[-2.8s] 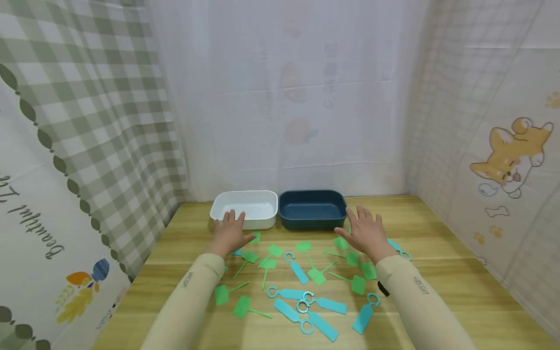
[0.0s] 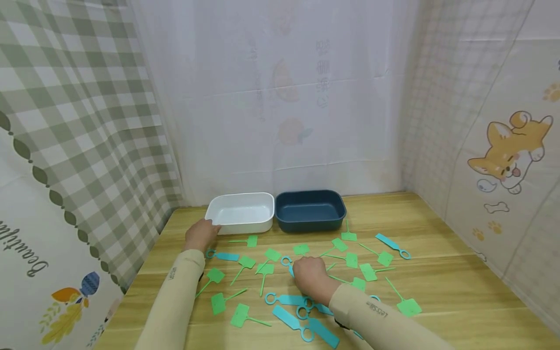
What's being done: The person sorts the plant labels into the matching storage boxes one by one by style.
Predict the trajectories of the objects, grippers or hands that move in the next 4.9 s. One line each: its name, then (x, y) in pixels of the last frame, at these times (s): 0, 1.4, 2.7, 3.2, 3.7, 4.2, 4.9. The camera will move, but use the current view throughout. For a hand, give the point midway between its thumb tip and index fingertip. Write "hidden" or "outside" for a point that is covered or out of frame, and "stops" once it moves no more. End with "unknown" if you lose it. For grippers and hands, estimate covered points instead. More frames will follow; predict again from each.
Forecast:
blue ring-top plant label: (292, 271) (299, 275) (301, 281) (294, 264) (306, 216) (320, 212) hidden
right hand: (306, 279) (293, 261) (294, 268) (299, 246) (323, 207) (338, 211) (338, 217)

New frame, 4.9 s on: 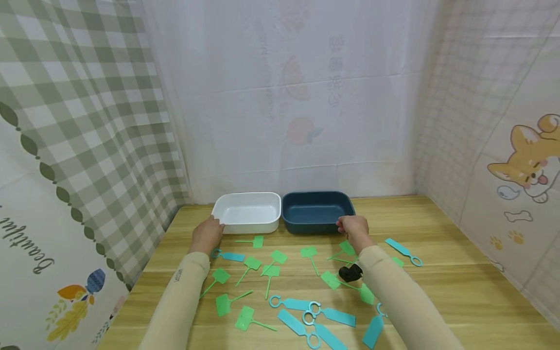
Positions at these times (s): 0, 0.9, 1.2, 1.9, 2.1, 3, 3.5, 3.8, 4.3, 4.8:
blue ring-top plant label: (403, 251) (403, 251) (403, 251) (403, 251) (400, 249) (372, 218) (335, 213) (334, 219) (337, 221) (339, 224)
right hand: (347, 220) (353, 225) (367, 224) (415, 252) (415, 257) (384, 228) (346, 216) (343, 218) (341, 221) (321, 272)

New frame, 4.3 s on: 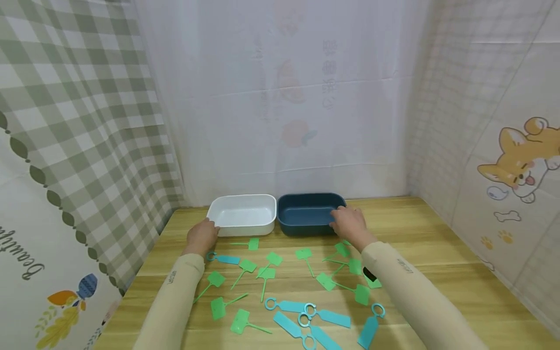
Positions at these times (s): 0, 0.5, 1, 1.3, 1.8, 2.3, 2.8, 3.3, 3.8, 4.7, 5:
blue ring-top plant label: (330, 316) (330, 316) (328, 316) (325, 315) (326, 303) (326, 306) (322, 307) (319, 288) (329, 218) (318, 223) (318, 223)
right hand: (336, 222) (316, 273) (334, 325) (333, 320) (325, 307) (314, 304) (316, 296) (313, 272) (327, 221) (329, 215) (329, 223)

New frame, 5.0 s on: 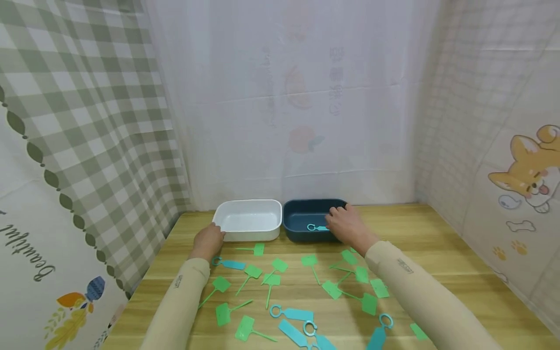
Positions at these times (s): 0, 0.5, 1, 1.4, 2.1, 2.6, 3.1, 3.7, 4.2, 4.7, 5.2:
blue ring-top plant label: (293, 314) (293, 314) (291, 312) (292, 310) (291, 303) (289, 302) (288, 298) stops
right hand: (335, 229) (303, 294) (300, 318) (301, 313) (279, 307) (278, 307) (284, 305) (299, 302) (295, 301) (291, 301) (288, 301)

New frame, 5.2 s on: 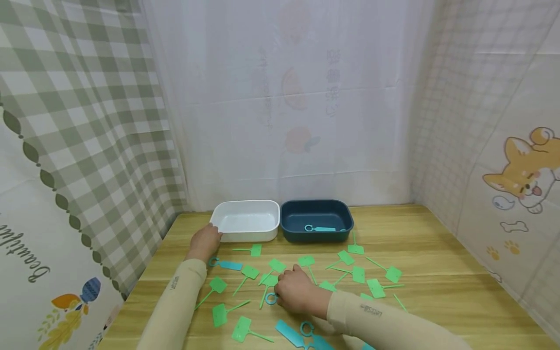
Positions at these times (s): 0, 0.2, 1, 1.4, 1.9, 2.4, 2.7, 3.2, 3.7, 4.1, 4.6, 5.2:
blue ring-top plant label: (286, 296) (286, 296) (288, 293) (299, 242) (331, 215) (321, 228) stops
blue ring-top plant label: (323, 344) (323, 344) (323, 344) (323, 344) (323, 344) (323, 344) (323, 344) (323, 344) (322, 343) (319, 325) (313, 288) (321, 223)
right hand: (285, 302) (291, 301) (296, 297) (310, 247) (340, 220) (335, 229) (317, 242) (304, 313) (311, 330) (314, 301) (317, 265) (350, 220)

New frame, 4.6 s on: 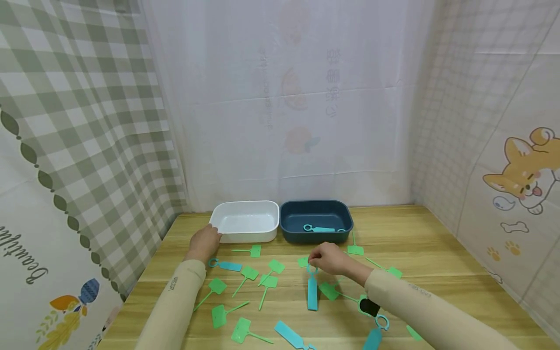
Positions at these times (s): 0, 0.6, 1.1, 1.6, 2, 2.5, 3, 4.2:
blue ring-top plant label: (312, 289) (321, 224) (322, 230) stops
blue ring-top plant label: (293, 338) (293, 338) (293, 338) (293, 338) (290, 336) (296, 311) (297, 287) (328, 222)
right hand: (316, 266) (350, 220) (323, 240) (296, 304) (293, 342) (298, 320) (301, 291) (332, 224)

